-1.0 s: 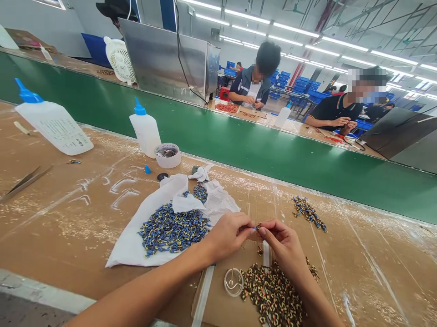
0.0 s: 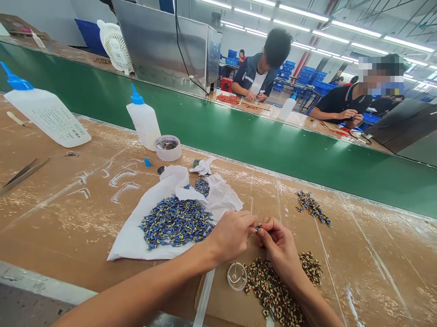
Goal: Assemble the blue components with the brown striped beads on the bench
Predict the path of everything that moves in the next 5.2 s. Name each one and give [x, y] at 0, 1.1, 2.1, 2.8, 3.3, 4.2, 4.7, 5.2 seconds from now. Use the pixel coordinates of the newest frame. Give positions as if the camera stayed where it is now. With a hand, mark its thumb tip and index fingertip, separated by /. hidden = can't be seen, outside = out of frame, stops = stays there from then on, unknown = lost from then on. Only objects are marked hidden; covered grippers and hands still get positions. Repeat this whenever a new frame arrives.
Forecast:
blue component: [255, 227] [252, 216] [251, 222] [252, 220] [252, 226] [269, 218] [329, 206] hidden
brown striped bead: [259, 226] [256, 216] [255, 222] [256, 219] [255, 226] [274, 218] [333, 209] hidden
left hand: [250, 228]/[252, 234] [252, 218]/[246, 229] [247, 225]/[249, 234] [252, 221]/[248, 231] [247, 227]/[247, 234] [232, 211]/[235, 214] [208, 214]/[210, 216] [211, 199]/[215, 201]
right hand: [260, 229]/[262, 235] [260, 217]/[257, 220] [254, 222]/[258, 229] [259, 218]/[258, 224] [257, 224]/[257, 233] [269, 223]/[268, 229] [325, 201]/[323, 201] [311, 200]/[303, 199]

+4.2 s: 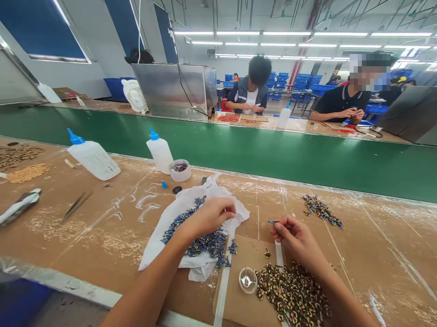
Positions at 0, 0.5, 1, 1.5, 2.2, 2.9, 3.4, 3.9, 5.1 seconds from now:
blue component: [271, 223] [333, 206] hidden hidden hidden hidden hidden hidden hidden
brown striped bead: [276, 222] [338, 208] hidden hidden hidden hidden hidden hidden hidden
thin wooden glue stick: [247, 276] [247, 276] [247, 276] hidden hidden [244, 274] [244, 272] [261, 254] [262, 232]
left hand: [236, 219]/[239, 221] [217, 224]/[219, 226] [218, 211]/[222, 212] [250, 226]/[253, 231] [252, 228]/[256, 231] [256, 232]/[258, 234] [257, 234]/[259, 233] [261, 239]/[261, 236] [260, 242]/[261, 241]
right hand: [271, 227]/[272, 234] [327, 202]/[328, 201] [308, 201]/[304, 202] [244, 279]/[241, 264] [243, 269]/[244, 268] [250, 269]/[251, 275] [252, 271]/[247, 280] [270, 245]/[267, 247] [272, 234]/[270, 231]

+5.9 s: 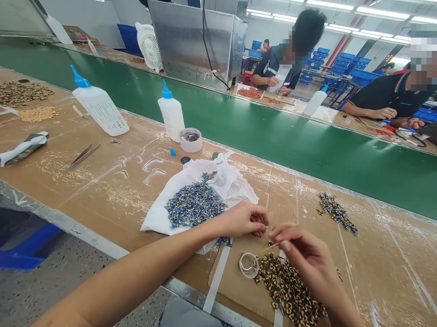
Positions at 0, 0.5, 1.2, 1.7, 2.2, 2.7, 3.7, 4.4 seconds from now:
blue component: [266, 226] [266, 221] [266, 217] [270, 220] [269, 222] [268, 227] [267, 222] [269, 225]
thin wooden glue stick: [272, 246] [273, 230] [270, 230] [249, 256] stops
left hand: [265, 230]/[268, 230] [266, 229]/[268, 228] [267, 223]/[268, 223] [268, 223]/[267, 226] [268, 223]/[267, 227] [262, 229]/[262, 235] [267, 224]/[263, 229] [265, 228]/[260, 234]
right hand: [283, 243]/[279, 245] [279, 239]/[271, 234] [275, 234]/[276, 234] [278, 222]/[275, 220] [275, 225]/[275, 228] [272, 231]/[274, 238] [273, 221]/[270, 222] [272, 226]/[272, 234]

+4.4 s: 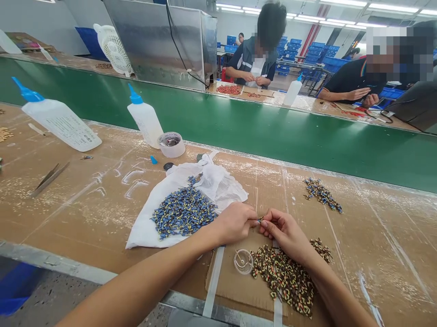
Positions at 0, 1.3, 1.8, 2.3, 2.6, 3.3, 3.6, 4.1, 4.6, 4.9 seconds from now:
blue component: [259, 220] hidden hidden [260, 201] [272, 190] [274, 194] [269, 201] [265, 211] stops
brown striped bead: [262, 219] hidden hidden [263, 201] [276, 190] [277, 194] [273, 202] [269, 212] stops

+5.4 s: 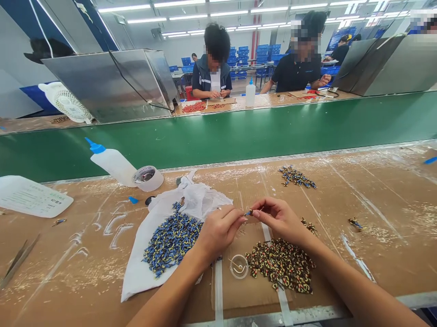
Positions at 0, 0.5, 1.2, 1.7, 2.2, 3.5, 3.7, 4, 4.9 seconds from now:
blue component: [247, 213] [289, 179] hidden hidden hidden hidden hidden hidden hidden
brown striped bead: [251, 213] [292, 178] hidden hidden hidden hidden hidden hidden hidden
joined blue component and striped bead: [355, 224] [355, 224] [358, 218] [265, 194] [246, 213] [247, 220] [247, 221] [247, 220] [262, 191]
left hand: [243, 218]/[243, 219] [236, 211]/[236, 217] [233, 207]/[232, 212] [237, 213]/[240, 214] [246, 217]/[247, 227] [248, 218]/[247, 233] [249, 219]/[248, 232] [247, 221]/[243, 234] [236, 208]/[235, 222]
right hand: [255, 212]/[253, 211] [291, 178]/[291, 179] [356, 224]/[356, 220] [272, 195]/[269, 195] [254, 215]/[249, 214] [251, 221]/[253, 224] [251, 221]/[253, 225] [252, 223]/[253, 225] [262, 197]/[261, 192]

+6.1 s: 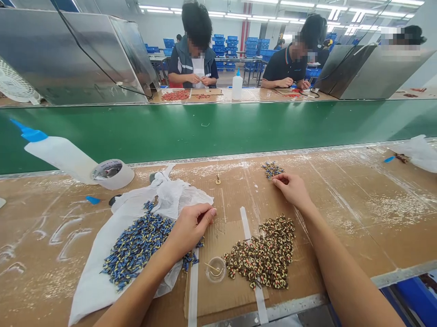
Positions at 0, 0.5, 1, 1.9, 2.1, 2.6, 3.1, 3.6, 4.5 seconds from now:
left hand: [216, 210]/[212, 224] [215, 211]/[211, 225] [182, 249]/[188, 237] [174, 223]/[174, 227] [191, 208]/[195, 204] [213, 225]/[217, 224] [217, 231]/[217, 226] [217, 225]/[220, 224] [221, 229]/[221, 227]
right hand: [275, 180]/[273, 182] [282, 171]/[280, 171] [290, 165]/[286, 167] [282, 174]/[279, 172] [278, 176]/[275, 175] [239, 218]/[238, 222] [211, 275]/[208, 271] [217, 268]/[217, 275] [218, 271]/[220, 279]

